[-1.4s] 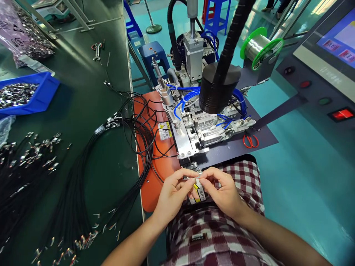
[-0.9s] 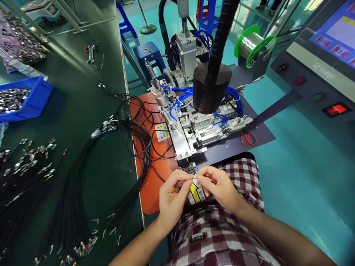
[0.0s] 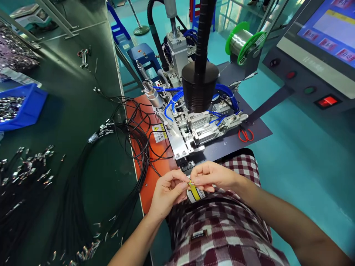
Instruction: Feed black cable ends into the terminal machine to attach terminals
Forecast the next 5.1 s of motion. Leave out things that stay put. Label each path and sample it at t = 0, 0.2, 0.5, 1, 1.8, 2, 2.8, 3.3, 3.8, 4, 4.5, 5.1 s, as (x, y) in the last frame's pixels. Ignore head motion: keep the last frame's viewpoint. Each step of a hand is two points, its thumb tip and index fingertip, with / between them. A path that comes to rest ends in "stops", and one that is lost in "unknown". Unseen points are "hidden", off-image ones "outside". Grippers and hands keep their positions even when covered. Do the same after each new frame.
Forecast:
left hand: (187, 182)/(188, 182) (188, 184)/(188, 184) (185, 184)/(184, 184) (185, 174)/(188, 175) (184, 172)/(184, 175) (185, 174)/(185, 176) (185, 173)/(185, 177) (187, 175)/(186, 179) (190, 179)/(189, 184) (191, 181)/(190, 186) (196, 187)/(192, 190) (191, 181)/(190, 184)
right hand: (193, 182)/(194, 185) (194, 187)/(195, 188) (187, 181)/(190, 183) (186, 177)/(189, 183) (194, 177)/(190, 174) (192, 172)/(191, 173) (188, 178)/(189, 181) (192, 179)/(193, 178) (191, 178)/(195, 181) (191, 182)/(196, 186) (192, 183)/(194, 188) (195, 179)/(197, 185)

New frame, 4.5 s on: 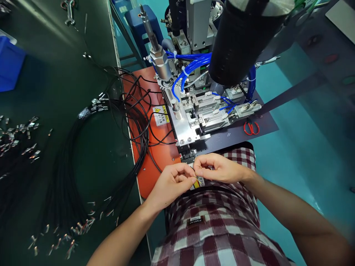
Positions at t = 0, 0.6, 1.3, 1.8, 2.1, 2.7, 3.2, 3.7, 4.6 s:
left hand: (201, 177)/(195, 180) (195, 170)/(193, 173) (194, 169)/(191, 172) (195, 169)/(193, 171) (187, 161)/(193, 157) (185, 160)/(193, 152) stops
right hand: (196, 172)/(198, 177) (199, 169)/(200, 175) (197, 166)/(198, 171) (196, 165)/(200, 173) (198, 150)/(203, 157) (197, 148)/(201, 154) (198, 148)/(201, 154) (199, 150)/(199, 155) (198, 153)/(197, 156)

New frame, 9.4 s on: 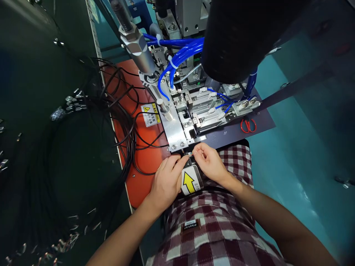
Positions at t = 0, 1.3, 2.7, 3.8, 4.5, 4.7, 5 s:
black cable with stripped end: hidden hidden hidden hidden (128, 156) (131, 155) (138, 145)
left hand: (179, 167)/(187, 157) (180, 167)/(189, 155) (168, 184)/(163, 166) (158, 161)/(156, 144) (122, 192)/(126, 186) (138, 189)/(137, 191) (161, 183)/(171, 168)
right hand: (194, 151)/(194, 155) (192, 150)/(194, 156) (214, 153)/(212, 158) (218, 160)/(217, 164) (217, 175)/(217, 180) (202, 183)/(203, 190) (177, 199)/(160, 203)

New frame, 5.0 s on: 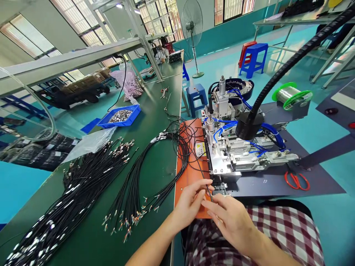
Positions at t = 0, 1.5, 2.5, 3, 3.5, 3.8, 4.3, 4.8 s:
black cable with stripped end: (197, 163) (191, 177) (192, 172) (192, 174) (192, 173) stops
left hand: (206, 190)/(212, 184) (191, 158)/(185, 148) (223, 198)/(227, 198) (222, 197)/(222, 202) (219, 193)/(224, 197) (218, 191)/(222, 197) (219, 192)/(222, 198) (219, 193)/(222, 200)
right hand: (213, 211)/(202, 205) (226, 201)/(227, 205) (230, 194)/(230, 200) (233, 193)/(231, 194) (231, 190)/(229, 192) (227, 193)/(227, 194) (222, 195)/(224, 195) (224, 192)/(225, 195)

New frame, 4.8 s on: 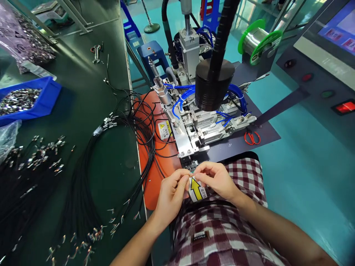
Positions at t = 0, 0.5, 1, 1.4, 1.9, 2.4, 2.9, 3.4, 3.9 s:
black cable with stripped end: (156, 160) (158, 159) (157, 158) (157, 155) (158, 152) (157, 152) (158, 154) stops
left hand: (189, 176)/(193, 181) (189, 180)/(194, 187) (188, 173)/(191, 168) (186, 168)/(186, 171) (190, 168)/(189, 169) (189, 168)/(188, 171) (192, 171)/(191, 172) (193, 176)/(193, 177) (194, 176)/(192, 179)
right hand: (194, 174)/(196, 176) (195, 177)/(196, 181) (190, 172)/(190, 177) (189, 173)/(191, 178) (188, 172)/(191, 177) (195, 165)/(195, 168) (197, 171)/(197, 174) (194, 172)/(197, 176) (194, 172)/(196, 174)

